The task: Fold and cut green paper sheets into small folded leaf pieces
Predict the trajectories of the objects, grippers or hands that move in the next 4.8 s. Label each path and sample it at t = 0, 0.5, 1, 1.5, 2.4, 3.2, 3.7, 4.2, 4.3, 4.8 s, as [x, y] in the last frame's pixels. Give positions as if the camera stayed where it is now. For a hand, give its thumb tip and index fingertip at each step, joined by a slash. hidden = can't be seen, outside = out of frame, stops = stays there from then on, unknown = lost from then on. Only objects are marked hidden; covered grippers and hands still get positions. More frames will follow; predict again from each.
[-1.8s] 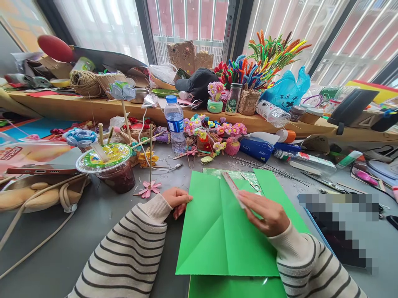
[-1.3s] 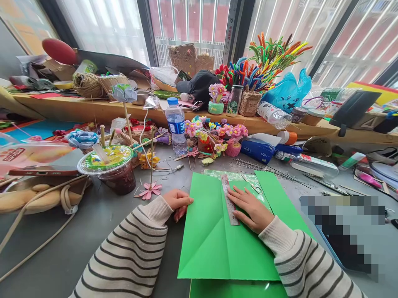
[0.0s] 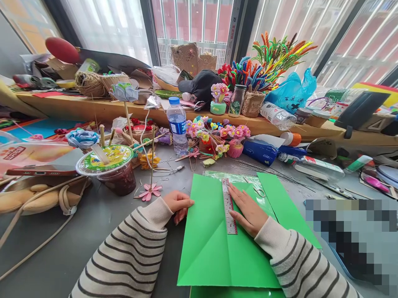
small ruler with a red patterned edge: [229, 207] [228, 206] [229, 206] hidden hidden hidden [229, 215] [229, 212] stops
left hand: [198, 202]/[186, 212] [198, 202]/[186, 211] [199, 202]/[186, 212] [205, 191]/[197, 196] [211, 192]/[203, 177] [216, 193]/[211, 199] [216, 197]/[217, 204] [217, 193]/[215, 197] [212, 183]/[208, 182] [219, 184]/[216, 188]

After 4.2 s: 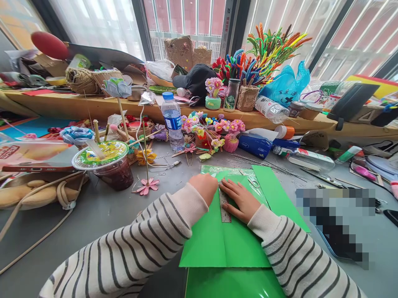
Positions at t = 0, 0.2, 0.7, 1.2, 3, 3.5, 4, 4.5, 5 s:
small ruler with a red patterned edge: [224, 203] [224, 203] [224, 202] [225, 202] [221, 178] [221, 179] [222, 183] [227, 203] hidden
creased green paper sheet: [221, 223] [220, 221] [220, 222] [220, 223] [238, 227] [235, 202] [242, 203] [217, 198] [210, 195]
left hand: [212, 185]/[211, 190] [207, 176]/[203, 175] [213, 177]/[212, 181] [218, 179]/[214, 182] unknown

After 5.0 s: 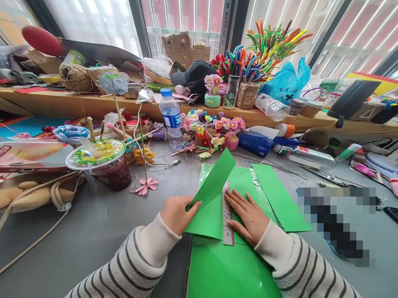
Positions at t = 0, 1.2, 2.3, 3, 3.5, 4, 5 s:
small ruler with a red patterned edge: hidden [225, 212] [222, 184] [224, 186] [225, 188] [225, 193] [224, 201]
creased green paper sheet: [210, 195] [209, 192] [239, 194] [240, 190] [244, 197] [249, 195] [257, 225]
green paper half-sheet: hidden [242, 184] [257, 201] [256, 196] [236, 172] [237, 175] [239, 180]
left hand: [199, 201]/[191, 216] [199, 211]/[191, 216] [232, 228]/[235, 221] [218, 213]/[224, 220] [221, 218]/[227, 214] [227, 224]/[230, 221] [218, 247]/[223, 240]

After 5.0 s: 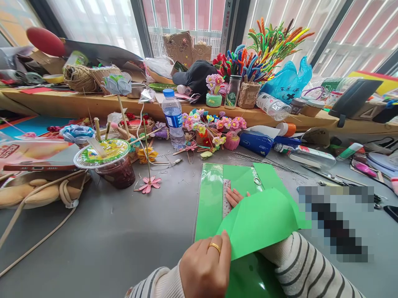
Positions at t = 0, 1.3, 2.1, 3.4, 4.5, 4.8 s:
small ruler with a red patterned edge: [226, 199] [230, 220] [228, 230] stops
creased green paper sheet: [258, 222] [216, 203] [235, 188] [229, 173] [236, 175] [241, 174]
green paper half-sheet: [240, 179] [246, 186] [249, 221] stops
left hand: [221, 242]/[225, 236] [209, 204]/[208, 215] [206, 197]/[194, 211] [201, 182]/[194, 189] [204, 187]/[198, 191] [206, 187]/[205, 182]
right hand: [229, 212]/[223, 196] [229, 237]/[227, 199] [261, 186]/[266, 189] [259, 189]/[264, 198] [266, 189]/[263, 180] [264, 211]/[253, 190]

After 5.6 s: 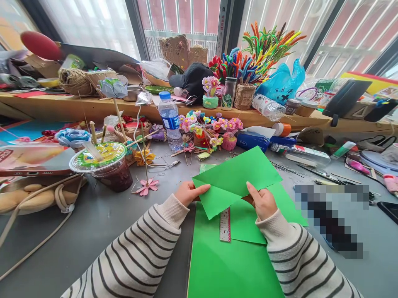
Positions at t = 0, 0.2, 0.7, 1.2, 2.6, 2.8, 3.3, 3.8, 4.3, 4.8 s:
creased green paper sheet: [237, 180] [237, 181] [220, 190] [221, 191] [227, 198] [227, 198] [226, 198] [228, 202] [227, 202] [229, 209]
left hand: [211, 187]/[210, 188] [211, 191]/[210, 193] [214, 193]/[217, 191] [216, 198]/[222, 189] [214, 190]/[209, 196] [213, 190]/[209, 196] [214, 190]/[208, 193] [216, 193]/[209, 197] [216, 193]/[208, 197] [217, 198]/[208, 201]
right hand: [247, 185]/[261, 200] [248, 185]/[261, 200] [245, 199]/[231, 178] [241, 199]/[223, 185] [240, 190]/[241, 197] [240, 191]/[241, 196] [239, 191]/[245, 199] [242, 189]/[243, 195] [242, 190]/[245, 198] [242, 189]/[248, 196]

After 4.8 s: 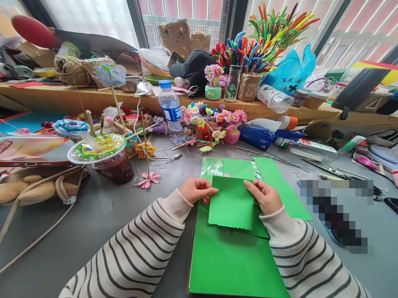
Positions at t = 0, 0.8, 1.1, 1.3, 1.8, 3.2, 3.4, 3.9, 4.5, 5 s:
creased green paper sheet: [231, 203] [231, 203] [228, 195] [229, 194] [227, 191] [224, 177] [225, 183] [223, 184] [226, 188] [226, 193]
left hand: [219, 192]/[211, 195] [218, 190]/[212, 191] [216, 184]/[209, 185] [216, 185]/[209, 186] [213, 180]/[207, 181] [215, 186]/[210, 188] [220, 200]/[219, 201] [210, 178]/[207, 179] [213, 183]/[208, 184] [213, 184]/[208, 186]
right hand: [245, 183]/[251, 190] [245, 183]/[251, 191] [243, 185]/[246, 188] [243, 185]/[247, 191] [239, 190]/[247, 197] [241, 188]/[245, 187] [245, 184]/[248, 185] [242, 188]/[243, 187] [243, 186]/[246, 189] [244, 185]/[246, 189]

